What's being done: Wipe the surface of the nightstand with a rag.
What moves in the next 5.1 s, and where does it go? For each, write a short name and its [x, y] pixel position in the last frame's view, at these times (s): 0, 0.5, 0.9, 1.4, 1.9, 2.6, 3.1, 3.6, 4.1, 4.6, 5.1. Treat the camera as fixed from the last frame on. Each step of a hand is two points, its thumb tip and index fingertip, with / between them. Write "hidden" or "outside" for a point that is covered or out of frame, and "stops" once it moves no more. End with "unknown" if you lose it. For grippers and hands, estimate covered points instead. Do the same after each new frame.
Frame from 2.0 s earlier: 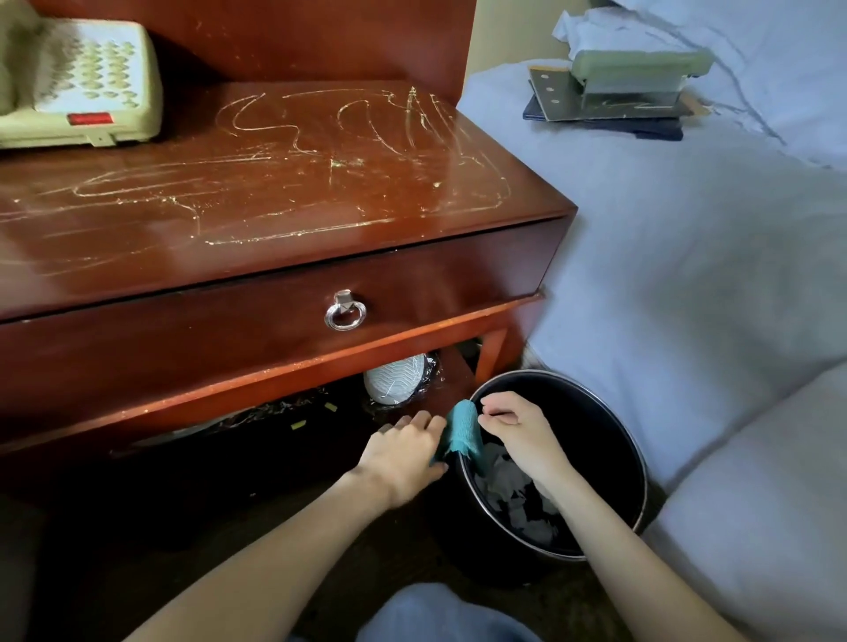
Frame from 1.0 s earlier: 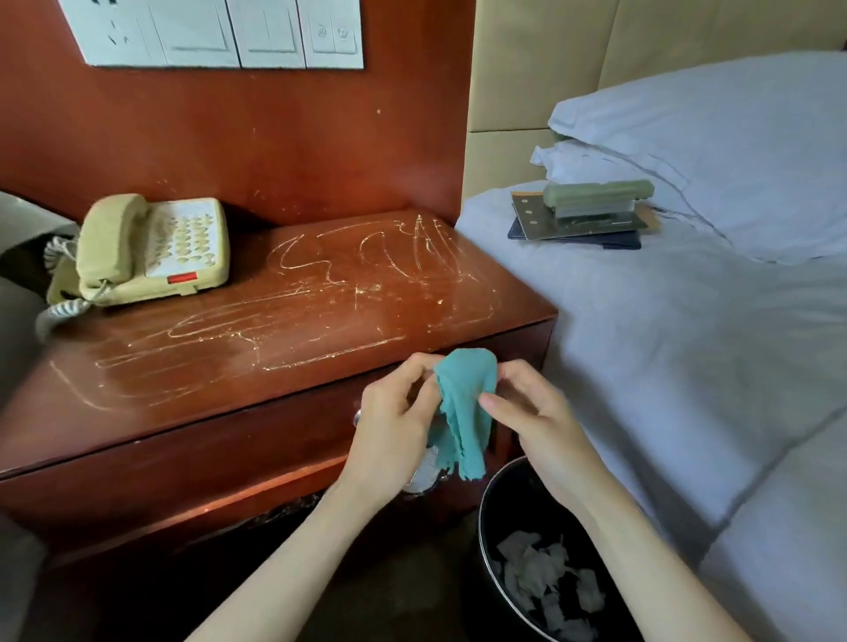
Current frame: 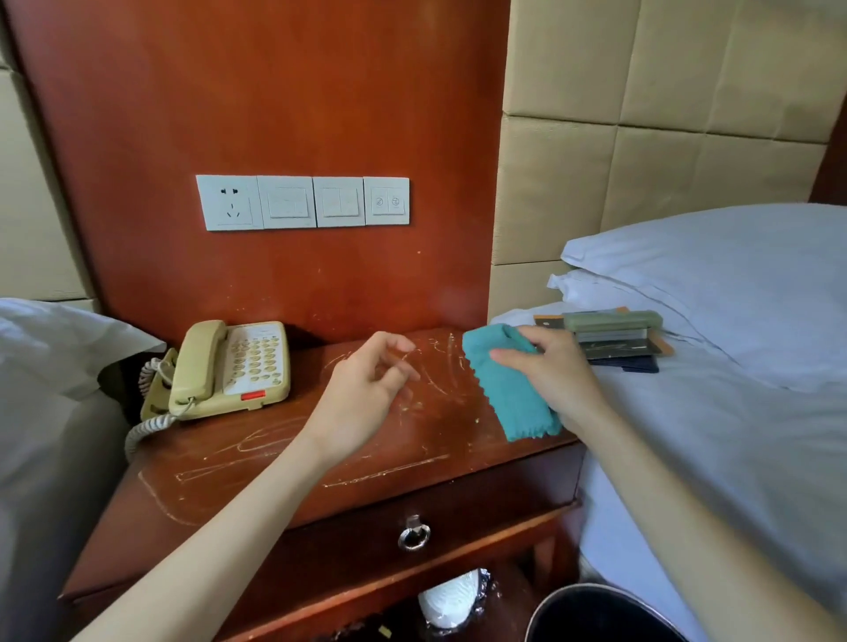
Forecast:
turquoise cleaning rag: [508, 383] [529, 397] [497, 408] [322, 461] [178, 512] [172, 472] [283, 441] [218, 457] [261, 502] [275, 450] [334, 439]
left hand: [396, 364]/[413, 353] [396, 392]/[412, 373] [335, 415]/[348, 399] [123, 454]/[147, 444] [62, 521]/[85, 491] [69, 539]/[101, 505] [70, 539]/[108, 505] [68, 541]/[107, 504] [67, 540]/[108, 506] [72, 512]/[104, 485] [171, 453]/[184, 442]
right hand: [492, 356]/[491, 353] [521, 401]/[535, 404] [494, 409]/[492, 401] [316, 460]/[308, 440] [182, 521]/[147, 516] [169, 484]/[123, 488] [285, 455]/[245, 446] [211, 468]/[168, 461] [260, 538]/[197, 525] [259, 466]/[240, 440] [324, 455]/[298, 435]

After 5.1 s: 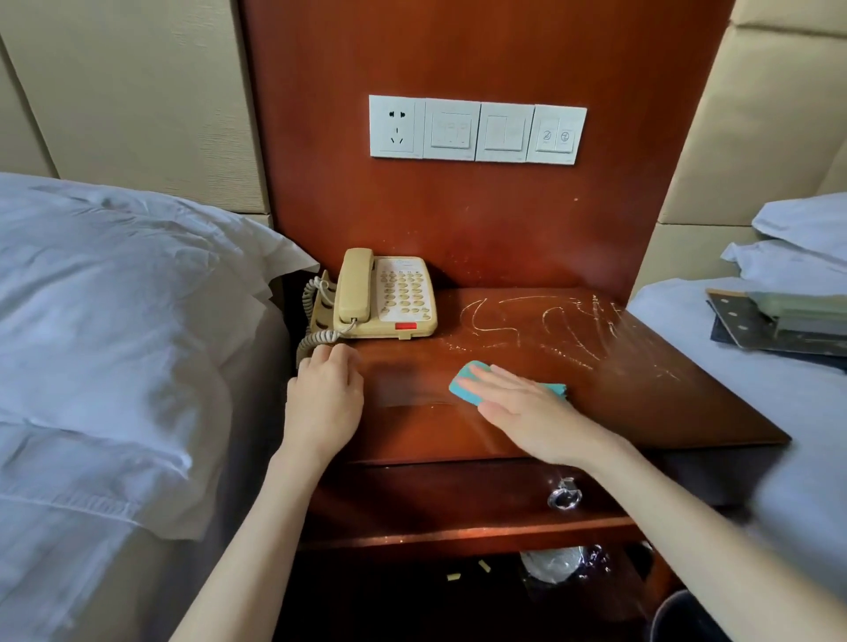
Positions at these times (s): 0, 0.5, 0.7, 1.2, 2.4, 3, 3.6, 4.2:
turquoise cleaning rag: [492, 384] [528, 364] [504, 377] [461, 343] [492, 307] [498, 315] [644, 396] [627, 340]
left hand: [347, 366]/[354, 358] [329, 383]/[345, 373] [331, 382]/[347, 371] [335, 385]/[350, 369] [342, 383]/[354, 367] [347, 383]/[356, 373] [492, 370]/[492, 354] [482, 375]/[477, 360]
right hand: [483, 398]/[455, 373] [523, 369]/[495, 354] [495, 389]/[464, 369] [454, 346]/[433, 331] [446, 305]/[435, 289] [495, 315]/[477, 301] [644, 406]/[609, 379] [631, 346]/[604, 322]

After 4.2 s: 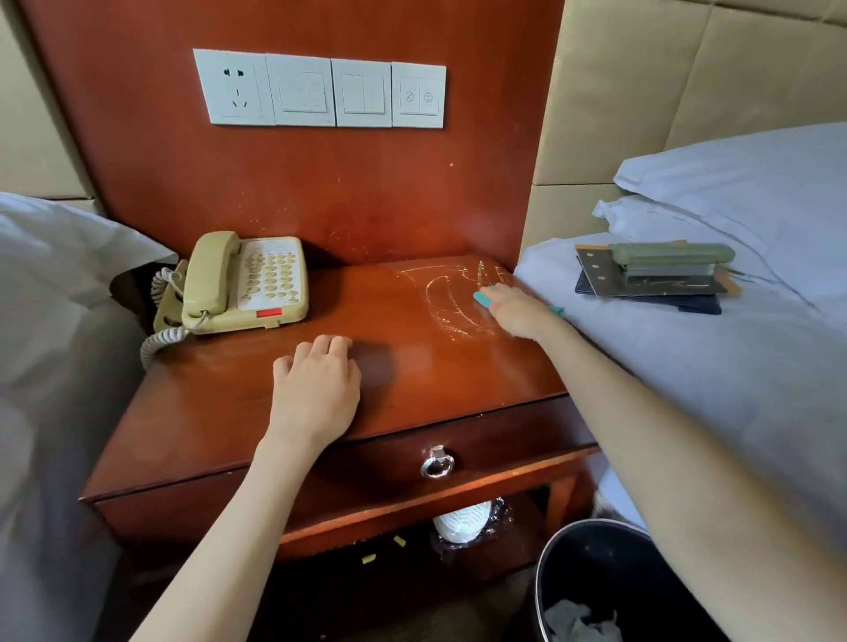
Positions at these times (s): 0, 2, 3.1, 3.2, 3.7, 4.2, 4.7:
turquoise cleaning rag: [503, 302] [448, 337] [459, 260] [431, 262] [436, 301] [444, 364] [466, 310]
left hand: [347, 355]/[346, 340] [343, 358]/[337, 349] [347, 359]/[338, 353] [347, 358]/[338, 351] [347, 357]/[339, 342] [339, 350]/[341, 335] [290, 366]/[299, 358]
right hand: [506, 307]/[483, 287] [449, 344]/[423, 330] [462, 258]/[448, 241] [459, 262]/[461, 256] unknown

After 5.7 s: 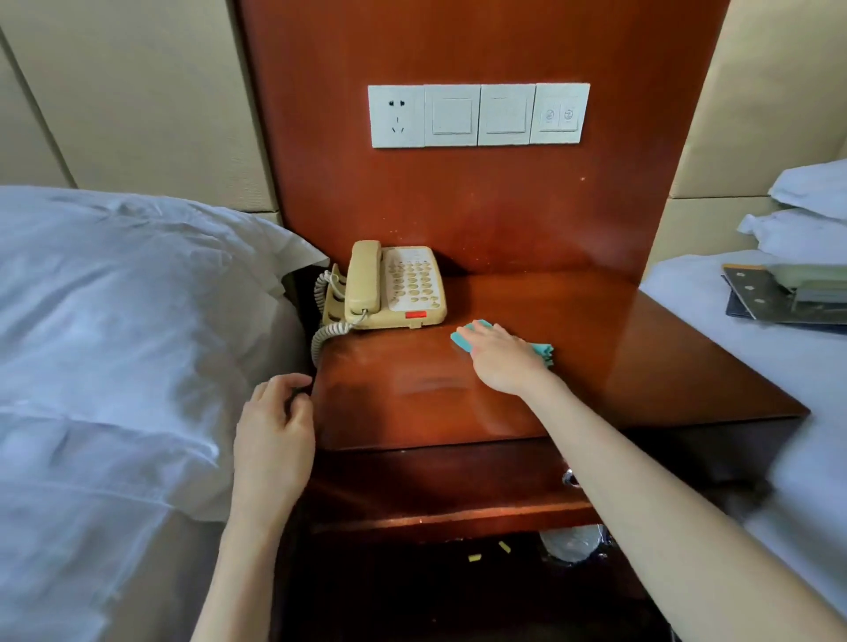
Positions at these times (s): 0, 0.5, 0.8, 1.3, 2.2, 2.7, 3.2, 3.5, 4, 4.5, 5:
turquoise cleaning rag: [492, 343] [361, 392] [392, 350] [330, 413] [690, 363] [603, 379] [636, 320] [617, 293] [554, 275] [471, 285] [468, 326]
left hand: [294, 396]/[313, 377] [248, 409]/[270, 384] [248, 406]/[270, 385] [238, 411]/[260, 389] [442, 353]/[452, 345] [435, 365]/[445, 357] [438, 368]/[443, 360] [444, 372]/[442, 365] [442, 375]/[443, 373] [433, 367]/[430, 363] [418, 362]/[431, 356]
right hand: [481, 347]/[459, 321] [363, 399]/[326, 383] [389, 357]/[362, 334] [329, 427]/[286, 414] [687, 358]/[659, 336] [605, 392]/[571, 362] [646, 319]/[627, 302] [619, 292]/[610, 276] [543, 279]/[536, 268] [456, 291]/[436, 278] [463, 332]/[448, 316]

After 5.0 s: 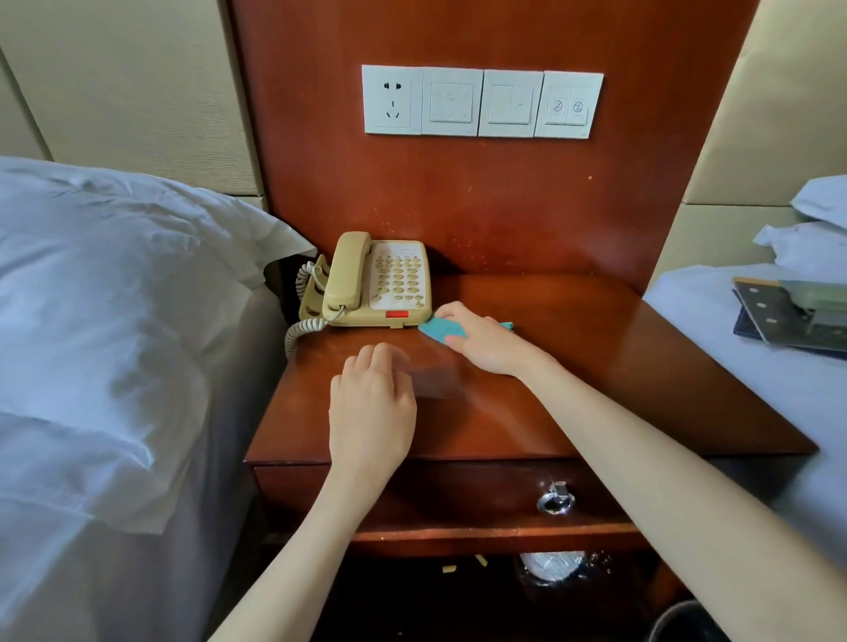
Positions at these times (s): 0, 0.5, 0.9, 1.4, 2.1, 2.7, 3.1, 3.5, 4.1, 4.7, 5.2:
turquoise cleaning rag: [453, 330] [368, 348] [308, 374] [376, 427] [702, 423] [604, 370] [631, 356] [599, 298] [498, 314] [671, 384] [726, 432]
left hand: [389, 367]/[405, 362] [231, 394]/[257, 375] [197, 408]/[214, 375] [227, 398]/[261, 375] [429, 378]/[449, 371] [434, 367]/[440, 358] [430, 370]/[431, 356] [434, 381]/[430, 380] [436, 373]/[435, 371] [434, 377]/[432, 373] [507, 358]/[511, 364]
right hand: [447, 336]/[433, 317] [362, 355]/[345, 337] [296, 384]/[266, 364] [381, 463]/[346, 419] [700, 435]/[681, 407] [588, 366]/[572, 337] [629, 358]/[607, 331] [592, 296]/[589, 281] [492, 321]/[479, 304] [668, 388]/[646, 356] [714, 376]/[702, 363]

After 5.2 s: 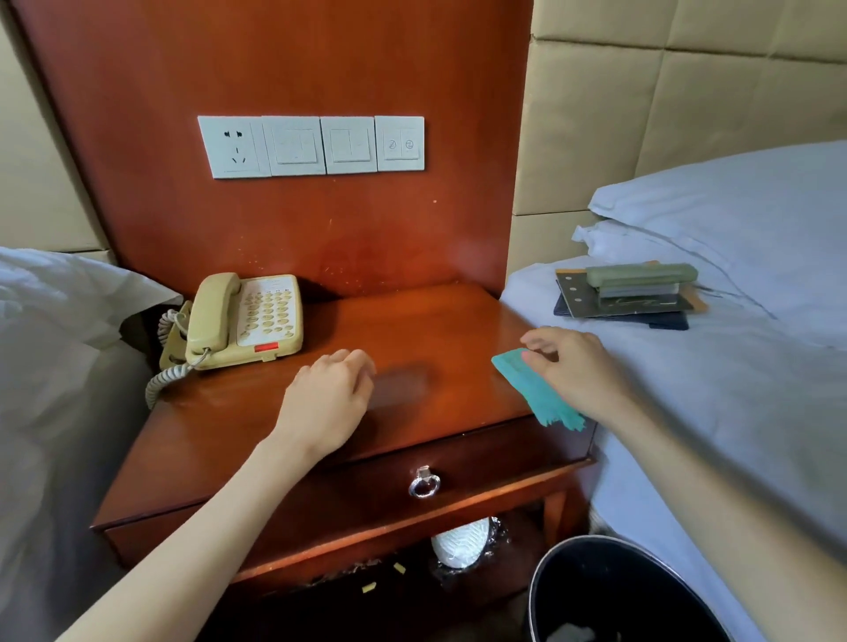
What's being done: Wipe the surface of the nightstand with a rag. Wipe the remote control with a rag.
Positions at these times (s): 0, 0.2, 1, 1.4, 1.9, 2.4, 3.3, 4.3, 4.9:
turquoise cleaning rag: [537, 387] [537, 387] [537, 387] [537, 387] [537, 387] [540, 388] [544, 392] [411, 264] [355, 290]
pale green remote control: [642, 275] [642, 275] [630, 279] [625, 246] [513, 261] [396, 290] [378, 308] [346, 310] [341, 324]
left hand: [361, 368]/[369, 373] [434, 337]/[449, 345] [590, 272]/[586, 270] [586, 254]/[609, 252] [479, 292]/[470, 273] [342, 321]/[343, 310] [353, 296]/[377, 297] [320, 290]/[347, 298] [319, 294]/[347, 291]
right hand: [527, 351]/[520, 342] [570, 324]/[556, 332] [702, 274]/[686, 260] [687, 247]/[674, 227] [574, 241]/[578, 213] [435, 273]/[432, 249] [495, 351]/[495, 317] [411, 245]/[412, 225] [375, 307]/[343, 279]

